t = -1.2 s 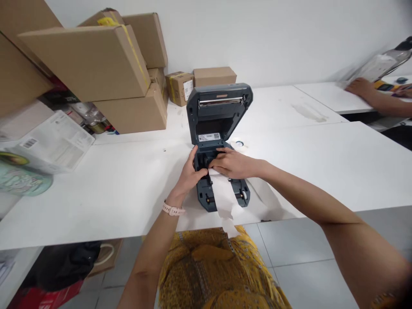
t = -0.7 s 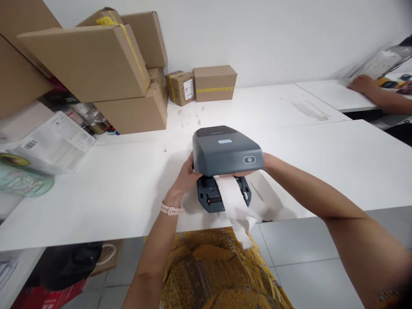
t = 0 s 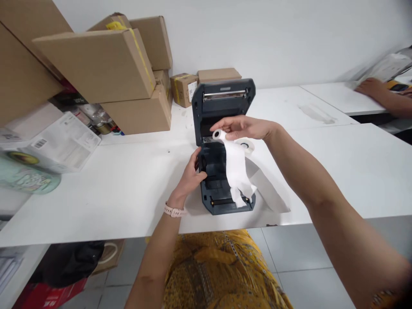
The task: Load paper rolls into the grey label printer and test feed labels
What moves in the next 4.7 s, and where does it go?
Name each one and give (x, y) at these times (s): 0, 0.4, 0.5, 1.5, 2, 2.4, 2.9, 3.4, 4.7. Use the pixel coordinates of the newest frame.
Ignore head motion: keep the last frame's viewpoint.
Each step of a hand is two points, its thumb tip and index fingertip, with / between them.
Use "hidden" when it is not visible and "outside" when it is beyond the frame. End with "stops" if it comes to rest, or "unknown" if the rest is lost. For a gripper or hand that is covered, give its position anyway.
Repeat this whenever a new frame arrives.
grey label printer: (224, 161) (223, 158) (223, 158) (218, 159) (220, 158) (221, 157) (219, 149) (220, 150) (232, 173)
small narrow paper roll: (222, 136) (223, 127) (227, 126) (258, 159) stops
large wide label roll: (245, 148) (245, 148) (245, 148) (245, 148) (245, 148) (266, 131) (217, 159) (218, 165) hidden
left hand: (209, 173)/(201, 147) (209, 173)/(202, 147) (210, 172)/(202, 147) (208, 173)/(202, 148) (209, 171)/(202, 148) (208, 173)/(203, 148) (208, 173)/(201, 148) (209, 173)/(202, 148) (245, 229)/(247, 203)
right hand: (226, 138)/(211, 131) (227, 130)/(212, 120) (235, 129)/(216, 118) (257, 164)/(256, 149) (244, 159)/(241, 139) (260, 135)/(248, 127) (220, 175)/(209, 156) (210, 176)/(205, 158) (272, 183)/(242, 162)

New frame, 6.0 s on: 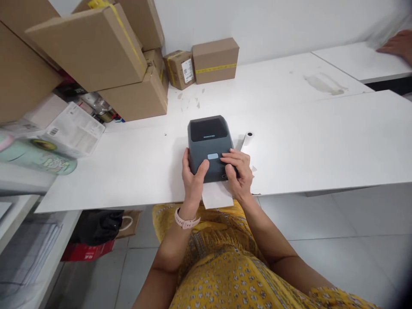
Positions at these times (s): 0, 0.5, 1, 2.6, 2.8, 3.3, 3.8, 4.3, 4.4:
left hand: (206, 159)/(188, 146) (206, 160)/(188, 146) (206, 161)/(189, 147) (212, 188)/(207, 205) (213, 192)/(206, 211) (203, 189)/(203, 209) (199, 179)/(184, 159) (209, 180)/(187, 161) (209, 179)/(187, 161)
right hand: (229, 166)/(219, 162) (232, 165)/(216, 156) (219, 162)/(210, 159) (224, 159)/(212, 156) (224, 159)/(213, 156) (222, 160)/(214, 152) (205, 162)/(211, 162) (228, 173)/(234, 151) (228, 174)/(233, 151)

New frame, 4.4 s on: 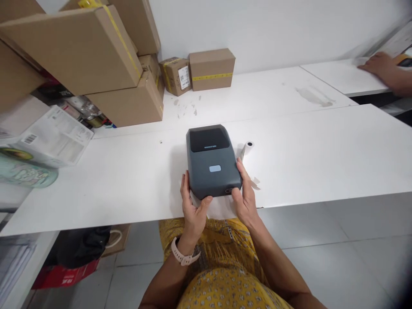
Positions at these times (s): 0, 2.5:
grey label printer: (213, 160) (208, 146)
left hand: (210, 195)/(185, 174) (199, 161)/(188, 133)
right hand: (232, 190)/(237, 164) (247, 134)/(248, 118)

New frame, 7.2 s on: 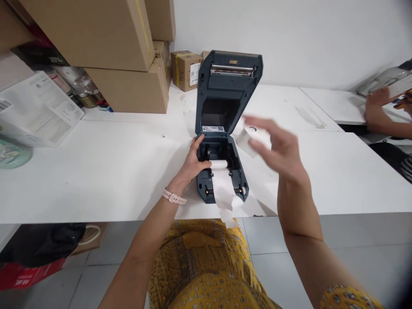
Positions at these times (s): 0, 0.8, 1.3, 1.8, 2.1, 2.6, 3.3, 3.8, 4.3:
grey label printer: hidden (223, 165) (226, 165) (228, 166) (227, 165) (225, 165) (225, 154) (224, 153) (226, 157)
right hand: (247, 142)/(242, 122) (242, 179)/(234, 163) (244, 179)/(236, 166) (247, 178)/(235, 170) (243, 180)/(232, 172) (227, 196)/(224, 177) (282, 114)/(275, 70) (213, 154)/(213, 160) (218, 147)/(212, 144)

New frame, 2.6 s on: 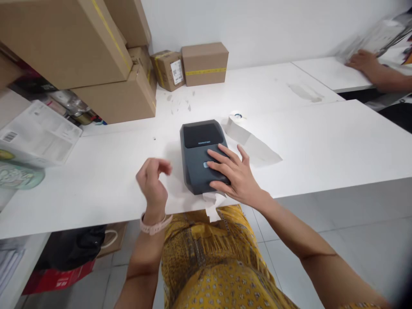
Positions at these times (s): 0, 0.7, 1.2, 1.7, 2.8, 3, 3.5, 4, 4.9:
grey label printer: (205, 156) (203, 145) (208, 145) (210, 149) (204, 138) (204, 137) (204, 137) (204, 140) (202, 141)
small narrow paper roll: (204, 157) (204, 157) (203, 157) (203, 156) (203, 156) (204, 157) (205, 158) (220, 142) (249, 139)
left hand: (159, 158)/(169, 165) (191, 148)/(183, 132) (198, 154)/(184, 132) (197, 152)/(187, 133) (196, 156)/(182, 132) stops
right hand: (209, 185)/(205, 167) (228, 97)/(219, 55) (194, 147)/(198, 154) (196, 140)/(194, 138) (195, 148)/(198, 152) (200, 152)/(200, 157) (206, 158)/(199, 156) (227, 151)/(210, 132) (248, 143)/(245, 133)

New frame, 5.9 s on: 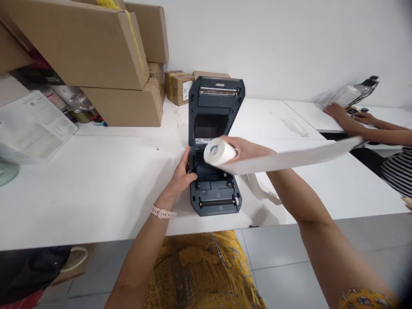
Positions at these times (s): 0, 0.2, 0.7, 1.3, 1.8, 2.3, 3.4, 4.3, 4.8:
grey label printer: (214, 154) (212, 153) (212, 154) (216, 169) (217, 178) (221, 184) (221, 192) (218, 182) (218, 178)
large wide label roll: (221, 159) (210, 167) (210, 168) (210, 168) hidden hidden hidden hidden hidden
left hand: (201, 174)/(190, 145) (200, 175)/(191, 146) (198, 176)/(192, 147) (191, 169)/(190, 148) (181, 159)/(184, 151) unknown

